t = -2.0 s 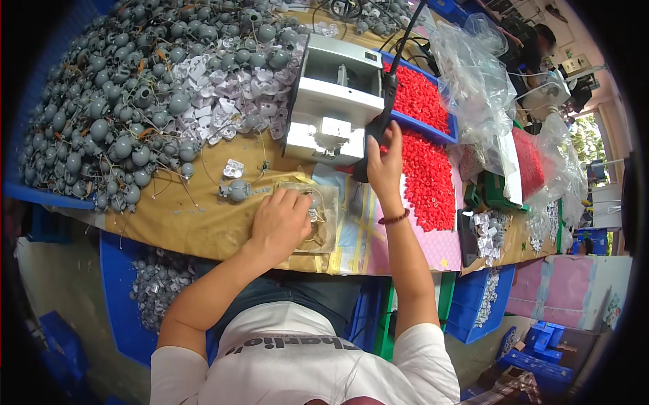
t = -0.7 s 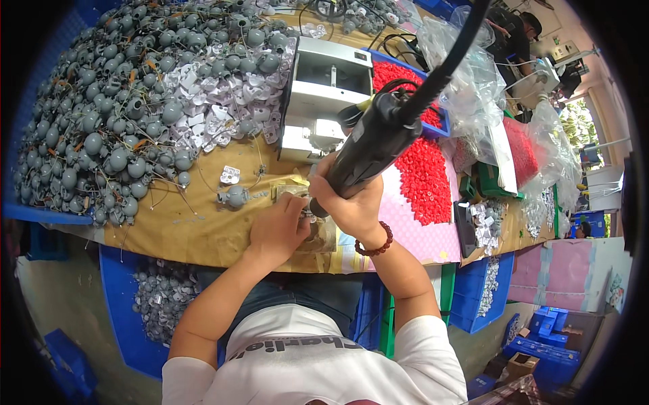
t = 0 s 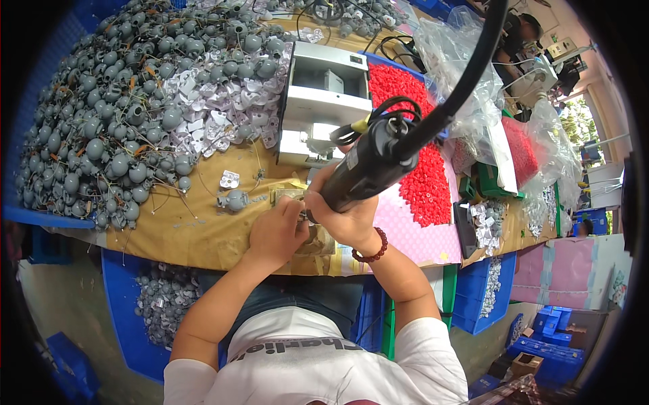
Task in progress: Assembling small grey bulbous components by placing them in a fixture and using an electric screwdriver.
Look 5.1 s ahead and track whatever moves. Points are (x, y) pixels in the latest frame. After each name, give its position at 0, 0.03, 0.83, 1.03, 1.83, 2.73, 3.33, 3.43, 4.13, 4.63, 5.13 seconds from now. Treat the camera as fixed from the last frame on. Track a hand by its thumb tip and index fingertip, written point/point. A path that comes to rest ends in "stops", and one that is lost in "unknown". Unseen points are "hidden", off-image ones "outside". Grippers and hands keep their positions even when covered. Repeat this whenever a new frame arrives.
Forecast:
black electric screwdriver: (363, 170) (360, 173) (348, 209) (349, 202) (368, 132) stops
grey bulbous component with strings: hidden hidden hidden hidden (307, 214) (304, 211) (237, 264) (188, 281) hidden hidden hidden
small white plastic plate: (229, 180) (229, 180) (229, 180) (229, 180) (229, 180) (229, 180) (229, 180) (229, 180) (229, 165) (307, 226) (303, 217)
left hand: (304, 224)/(301, 207) (303, 224)/(300, 208) (304, 227)/(297, 212) (307, 226)/(298, 211) (299, 226)/(300, 210) (298, 226)/(298, 207) (234, 269)/(238, 250) (191, 289)/(196, 272) (229, 177)/(235, 164) (308, 236)/(305, 216) (255, 204)/(255, 187)
right hand: (308, 195)/(328, 158) (306, 197)/(323, 169) (294, 221)/(297, 195) (293, 226)/(297, 203) (347, 180)/(358, 161) (307, 182)/(309, 184) (355, 190)/(350, 188) (376, 179)/(373, 176) (370, 175)/(373, 174) (360, 198)/(366, 195) (308, 232)/(306, 223)

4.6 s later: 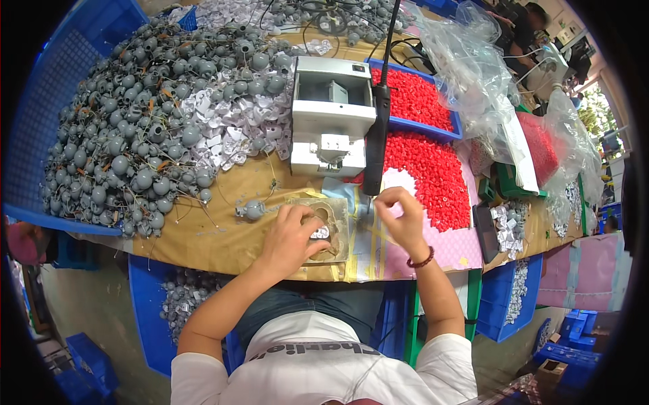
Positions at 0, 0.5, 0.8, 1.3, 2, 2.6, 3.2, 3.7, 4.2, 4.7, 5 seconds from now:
grey bulbous component with strings: (253, 211) (250, 204) (248, 200) (282, 267) (301, 264) (297, 253) (357, 232) (362, 213) (322, 216) (327, 220) (324, 225)
left hand: (323, 243)/(320, 224) (272, 213)/(271, 197) (256, 197)/(259, 186) (288, 259)/(303, 254) (312, 270)/(309, 253) (301, 255)/(303, 235) (304, 245)/(316, 224) (306, 243)/(316, 226) (307, 245)/(311, 232) (317, 233)/(316, 216) (316, 230)/(317, 218)
right hand: (374, 205)/(378, 202) (323, 239)/(320, 230) (324, 238)/(319, 225) (328, 255)/(313, 240) (330, 245)/(320, 232) (330, 248)/(325, 235) (363, 239)/(357, 221) (359, 222)/(351, 209) (320, 226)/(329, 212) (334, 209)/(340, 185) (369, 152)/(385, 132)

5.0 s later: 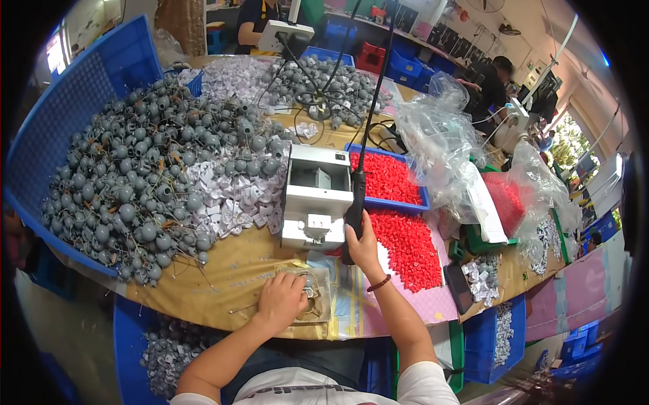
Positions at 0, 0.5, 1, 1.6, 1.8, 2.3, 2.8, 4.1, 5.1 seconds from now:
black electric screwdriver: (354, 215) (394, 201) (332, 193) (348, 245) (345, 246) (337, 283) (334, 279) (353, 216) (353, 216)
grey bulbous component with strings: (308, 291) (307, 292) (306, 291) hidden hidden hidden hidden (306, 289) (285, 306)
left hand: (301, 295)/(301, 285) (301, 298)/(302, 283) (301, 296)/(301, 282) (302, 296)/(302, 280) (302, 296)/(300, 284) (305, 298)/(300, 285) (305, 297)/(298, 283) (302, 300)/(299, 287) (275, 321)/(275, 304)
right hand: (346, 229)/(359, 210) (345, 210)/(371, 177) (303, 214)/(320, 186) (304, 270)/(316, 235) (302, 273)/(317, 235) (296, 297)/(298, 287) (294, 296)/(298, 287) (312, 283)/(312, 279) (332, 262)/(329, 263)

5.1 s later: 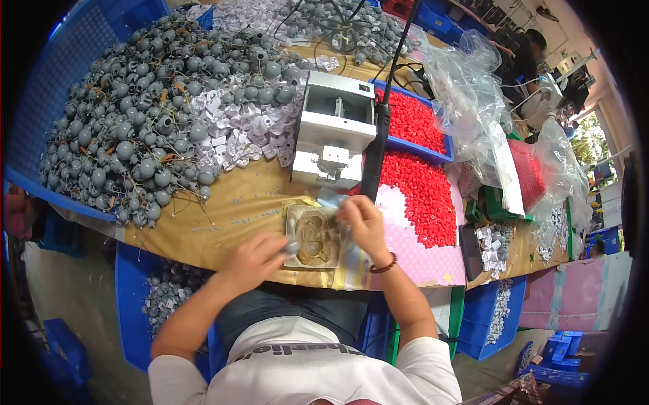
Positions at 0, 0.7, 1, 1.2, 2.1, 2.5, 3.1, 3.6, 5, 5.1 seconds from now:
grey bulbous component with strings: hidden hidden hidden hidden hidden (235, 137) (252, 231) (289, 271) (297, 274) (298, 274)
small white plastic plate: hidden hidden (268, 198) (270, 214) (312, 231) stops
small red plastic piece: hidden hidden hidden (368, 207) (332, 225) (314, 234) (315, 233) (315, 233) hidden hidden
left hand: (279, 263)/(281, 245) (282, 167)/(283, 154) (265, 208)/(264, 194) (273, 226)/(272, 212) (276, 101)/(287, 90) (238, 158)/(239, 123) (249, 247)/(267, 225) (295, 275)/(308, 265) (301, 277)/(303, 267) (302, 276)/(305, 267)
right hand: (348, 203)/(344, 204) (393, 189)/(395, 186) (395, 196)/(394, 190) (369, 214)/(369, 208) (316, 247)/(312, 237) (318, 248)/(318, 230) (321, 245)/(319, 228) (320, 264)/(309, 250) (324, 248)/(314, 233) (326, 248)/(314, 234)

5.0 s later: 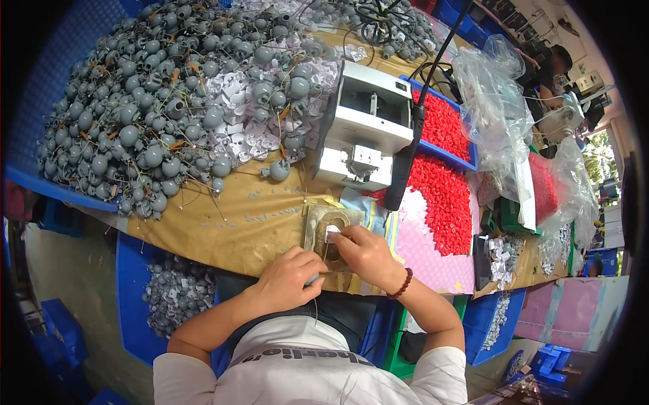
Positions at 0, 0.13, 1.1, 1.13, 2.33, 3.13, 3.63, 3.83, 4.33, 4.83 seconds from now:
black electric screwdriver: (406, 157) (406, 157) (406, 157) (406, 157) (406, 157) (429, 110) (412, 189) (412, 199) (410, 236) (435, 175)
grey bulbous component with strings: (312, 278) (314, 278) (368, 240) (370, 239) hidden hidden hidden hidden hidden (336, 225)
left hand: (317, 281)/(320, 271) (319, 281)/(322, 272) (325, 253)/(333, 236) (324, 254)/(333, 236) (330, 241)/(335, 224) (329, 240)/(334, 222) (330, 241)/(334, 224) (331, 242)/(335, 224) (328, 240)/(334, 223) (333, 239)/(334, 218)
right hand: (342, 251)/(333, 236) (344, 251)/(333, 237) (368, 252)/(368, 232) (368, 250)/(369, 232) (387, 188)/(411, 167) (379, 116)/(406, 99) (351, 207)/(390, 156) (348, 214)/(365, 185) (335, 235)/(345, 228) (403, 179)/(413, 172)

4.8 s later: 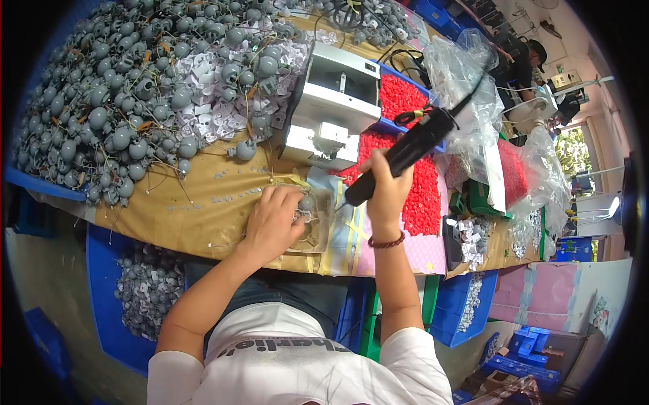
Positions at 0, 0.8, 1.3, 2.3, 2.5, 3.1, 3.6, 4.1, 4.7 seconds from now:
black electric screwdriver: (404, 154) (378, 136) stops
grey bulbous component with strings: (304, 205) (306, 210) (209, 276) hidden hidden hidden hidden hidden hidden
grey bulbous component with strings: hidden (267, 67) (267, 67) (267, 67) (267, 67) (267, 67) (270, 66) outside (216, 1)
small white plastic plate: hidden hidden hidden (232, 165) (237, 223) (301, 218) stops
left hand: (301, 220)/(301, 197) (298, 225)/(301, 204) (196, 280)/(207, 269) (220, 178)/(226, 163) (229, 239)/(235, 226) (298, 228)/(301, 214) (265, 95)/(273, 76) outside (218, 10)/outside
right hand: (371, 157)/(381, 151) (315, 183)/(316, 182) (340, 202)/(336, 197) (385, 180)/(383, 175) (383, 178)/(381, 175) (355, 202)/(359, 195) (301, 228)/(302, 220) (302, 226)/(303, 214) (316, 210)/(325, 188)

